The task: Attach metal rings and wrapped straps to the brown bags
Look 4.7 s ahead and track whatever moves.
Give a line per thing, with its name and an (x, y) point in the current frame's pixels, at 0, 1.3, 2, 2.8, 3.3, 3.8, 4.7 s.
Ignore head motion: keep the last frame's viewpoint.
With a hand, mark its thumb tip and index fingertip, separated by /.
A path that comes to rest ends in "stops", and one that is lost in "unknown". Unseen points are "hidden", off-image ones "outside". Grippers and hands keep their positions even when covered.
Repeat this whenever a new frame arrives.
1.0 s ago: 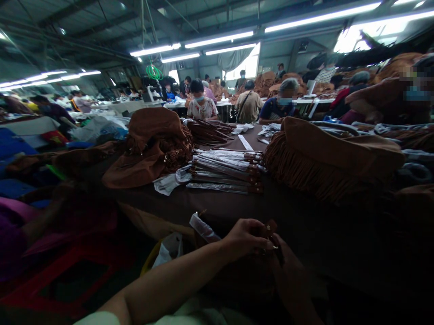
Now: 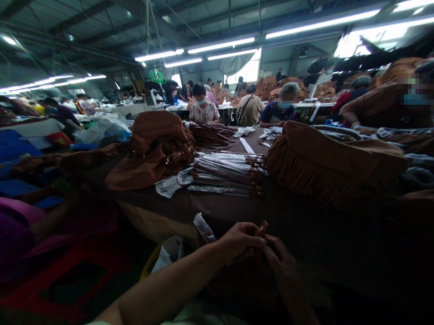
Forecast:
brown fringed bag: (244, 282) (234, 288) (237, 291) (236, 282) (241, 293) (246, 305) (237, 290)
white wrapped strap: (205, 229) (201, 231) (201, 232) (196, 230) (195, 232) (203, 233) (184, 231)
gold metal ring: (264, 242) (248, 249) (253, 248) (257, 247) (257, 245) (256, 245) (253, 245)
left hand: (268, 242)/(262, 239) (250, 241)/(248, 244) (250, 241)/(248, 242) (254, 228)/(257, 242) (265, 260)/(259, 264) (281, 285)/(271, 269) (244, 256)/(242, 251)
right hand: (264, 246)/(261, 238) (249, 256)/(248, 243) (254, 250)/(252, 244) (259, 250)/(257, 244) (259, 251)/(257, 243) (268, 250)/(259, 240) (254, 251)/(253, 242)

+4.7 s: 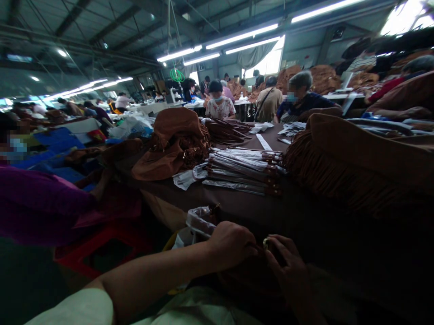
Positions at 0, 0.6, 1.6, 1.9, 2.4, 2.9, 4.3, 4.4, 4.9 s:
brown fringed bag: (248, 285) (247, 283) (248, 281) (248, 278) (248, 279) (246, 275) (244, 284) stops
gold metal ring: (267, 244) (263, 245) (263, 245) (265, 245) (266, 248) hidden (262, 251) (262, 252) (258, 246)
left hand: (257, 253)/(255, 248) (252, 252)/(249, 244) (259, 242)/(253, 244) (262, 241)/(254, 244) (266, 250)/(256, 253) (270, 248)/(258, 250) (260, 254)/(255, 257) (264, 255)/(256, 257) (259, 259)/(250, 261)
right hand: (268, 250)/(267, 240) (266, 253)/(265, 241) (266, 253)/(265, 241) (259, 254)/(264, 240) (260, 251)/(264, 246) (262, 257)/(264, 248) (259, 244)/(262, 258) (259, 246)/(261, 258) (259, 245)/(258, 254)

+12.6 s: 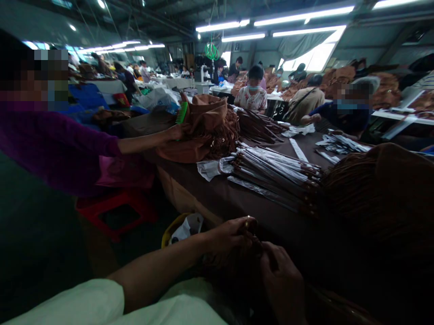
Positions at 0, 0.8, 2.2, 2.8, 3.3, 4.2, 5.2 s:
brown fringed bag: (243, 282) (246, 276) (269, 299) (268, 300) (266, 300) (286, 306) outside
left hand: (251, 244)/(258, 226) (233, 238)/(233, 219) (273, 257)/(274, 260) (270, 259)/(275, 262) (269, 255)/(274, 260) (281, 278)/(288, 280) outside
right hand: (264, 253)/(261, 246) (264, 252)/(264, 248) (286, 255)/(281, 261) (279, 265)/(275, 261) (278, 262)/(278, 261) (293, 307)/(285, 303) outside

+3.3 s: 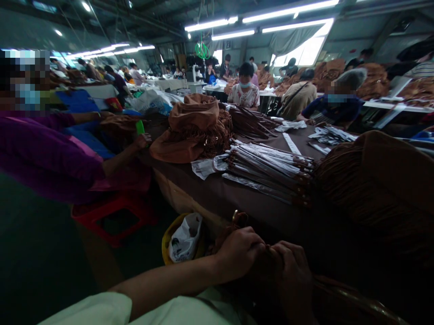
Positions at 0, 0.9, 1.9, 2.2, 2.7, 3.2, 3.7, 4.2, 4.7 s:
brown fringed bag: (261, 289) (280, 294) (291, 317) (287, 312) (286, 310) (285, 306) (287, 303) (297, 307) (300, 314)
left hand: (263, 246)/(268, 251) (274, 267)/(282, 268) outside (396, 319)/(391, 324) (383, 317)/(376, 323) (377, 315)/(370, 320) (389, 317)/(367, 317) (401, 321)/(371, 320) (410, 323)/(374, 321)
right hand: (271, 252)/(272, 251) (287, 294)/(281, 291) (414, 324)/(397, 322) (416, 317)/(400, 312) (403, 304)/(386, 302) (391, 298)/(380, 301) (398, 297)/(382, 309) (389, 298)/(372, 302) (383, 301)/(363, 293)

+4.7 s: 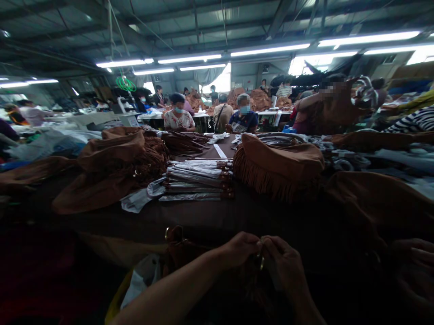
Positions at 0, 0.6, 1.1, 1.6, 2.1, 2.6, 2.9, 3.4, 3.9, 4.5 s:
brown fringed bag: (224, 287) (220, 307) (219, 311) (227, 302) (226, 300) (225, 298) (222, 298) (221, 296) (223, 298) (225, 302)
gold metal ring: (262, 262) (258, 276) (256, 280) (263, 274) (263, 274) (255, 269) (254, 270) (250, 274) (250, 286) (260, 280)
left hand: (267, 244)/(264, 256) (266, 265)/(258, 272) (264, 270)/(259, 276) (269, 261)/(263, 268) (270, 261)/(260, 267) (266, 257)/(262, 269) (260, 254)/(260, 268) (258, 261)/(257, 273) (261, 276)/(257, 287) (263, 269)/(266, 276)
right hand: (266, 239)/(263, 242) (266, 257)/(264, 260) (266, 257)/(263, 258) (269, 256)/(266, 257) (272, 256)/(271, 259) (269, 253)/(269, 257) (267, 247)/(264, 249) (258, 252)/(259, 259) (259, 260)/(263, 267) (277, 267)/(278, 270)

